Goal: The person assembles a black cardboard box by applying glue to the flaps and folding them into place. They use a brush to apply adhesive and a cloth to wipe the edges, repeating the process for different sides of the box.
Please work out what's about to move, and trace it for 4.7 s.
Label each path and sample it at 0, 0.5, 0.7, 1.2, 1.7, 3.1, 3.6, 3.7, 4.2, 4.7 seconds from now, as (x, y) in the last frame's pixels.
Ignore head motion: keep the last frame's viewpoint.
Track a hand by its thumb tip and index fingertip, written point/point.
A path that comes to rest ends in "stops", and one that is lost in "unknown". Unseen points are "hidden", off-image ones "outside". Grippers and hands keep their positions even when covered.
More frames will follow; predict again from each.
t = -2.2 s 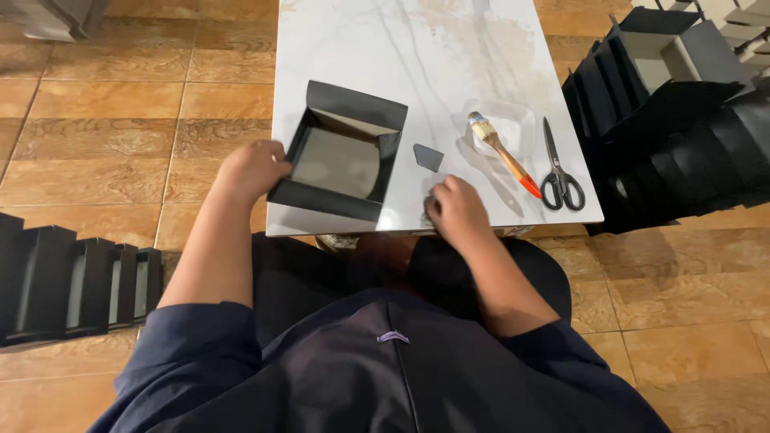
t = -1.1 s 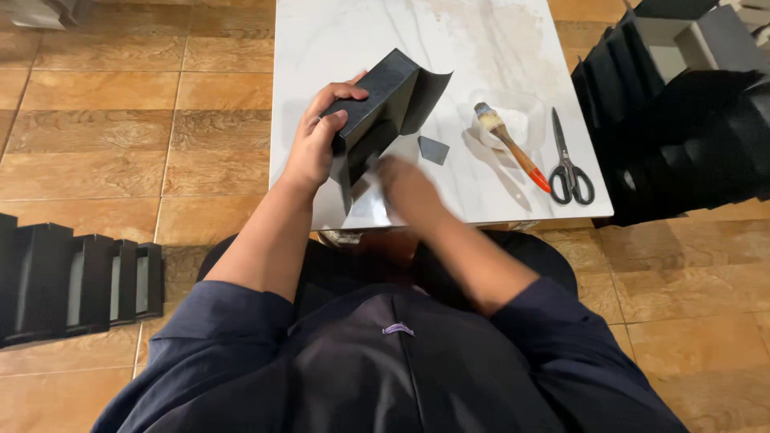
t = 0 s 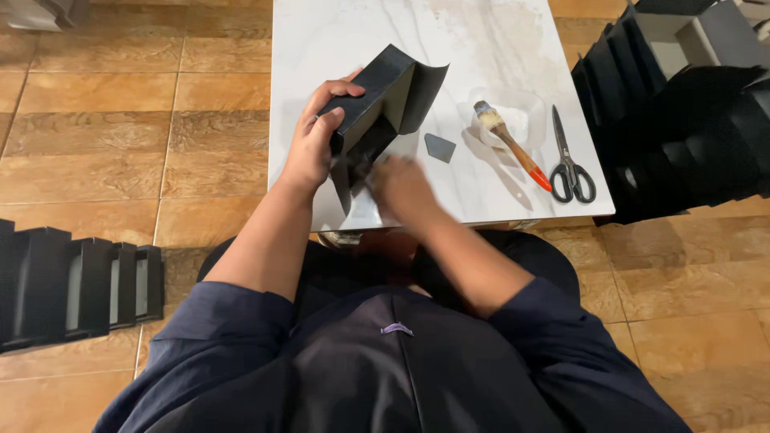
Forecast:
crumpled grey cloth: (363, 173) (361, 183) (391, 140) (388, 140) (374, 157) (375, 159) (358, 183) (357, 185) (359, 174) (357, 180)
right hand: (374, 186)/(375, 185) (359, 198)/(362, 199) (396, 149)/(396, 160) (394, 151)/(396, 158) (386, 164)/(388, 166) (384, 169)/(384, 169) (358, 196)/(356, 193) (359, 202)/(357, 198) (359, 188)/(357, 188) (353, 202)/(359, 201)

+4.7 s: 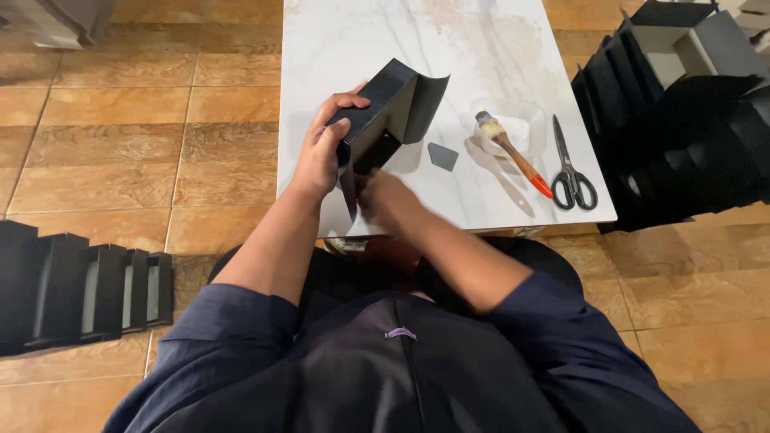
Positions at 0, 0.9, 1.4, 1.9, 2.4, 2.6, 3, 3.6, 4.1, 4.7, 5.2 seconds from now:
crumpled grey cloth: (362, 188) (390, 145) (390, 142) (394, 151) (385, 167) (389, 143) (396, 152) (367, 187) (368, 190) (394, 143) (392, 148)
right hand: (358, 209)/(363, 208) (370, 169)/(389, 158) (377, 165)/(388, 153) (398, 172)/(399, 170) (396, 185)/(390, 177) (395, 159)/(392, 159) (396, 169)/(392, 155) (374, 212)/(362, 201) (378, 211)/(364, 202) (388, 161)/(393, 169) (394, 162)/(397, 167)

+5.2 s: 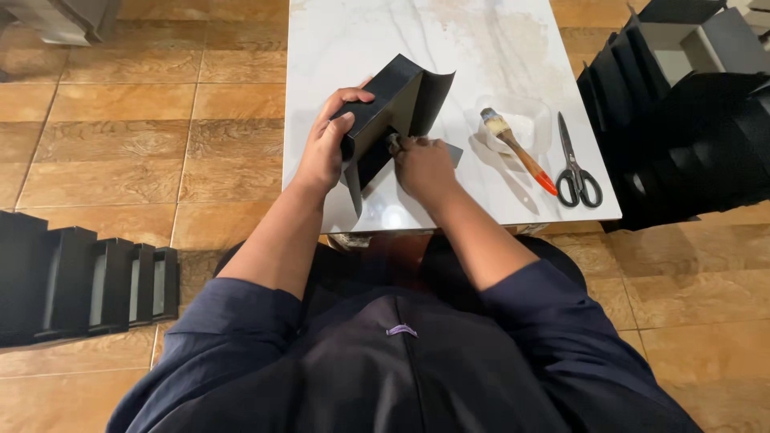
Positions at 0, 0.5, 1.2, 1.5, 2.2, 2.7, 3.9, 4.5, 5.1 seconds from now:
crumpled grey cloth: (396, 144) (398, 145) (372, 178) (370, 179) (371, 184) (374, 175) (402, 155) (369, 184) (373, 189)
right hand: (397, 158)/(401, 163) (401, 158)/(399, 157) (379, 191)/(377, 192) (366, 200)/(370, 203) (368, 189)/(369, 192) (379, 178)/(384, 182) (399, 168)/(395, 167) (367, 183)/(365, 181) (379, 210)/(374, 189)

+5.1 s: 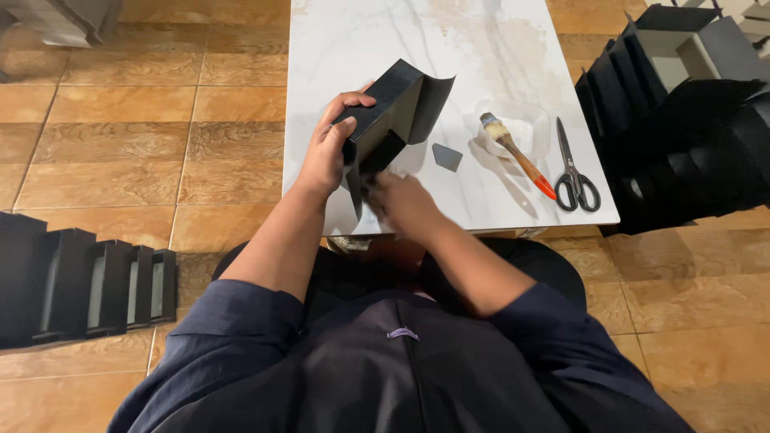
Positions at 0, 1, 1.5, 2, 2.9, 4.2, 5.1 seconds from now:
crumpled grey cloth: (374, 190) (456, 179) stops
small grey scraper card: (446, 156) (377, 218) (389, 140) (369, 169) (389, 139) stops
right hand: (379, 212)/(374, 191) (394, 220)/(391, 215) (389, 155)/(399, 157) (372, 182)/(379, 183) (384, 164)/(397, 164) (391, 155)/(397, 152) (400, 156)/(399, 154)

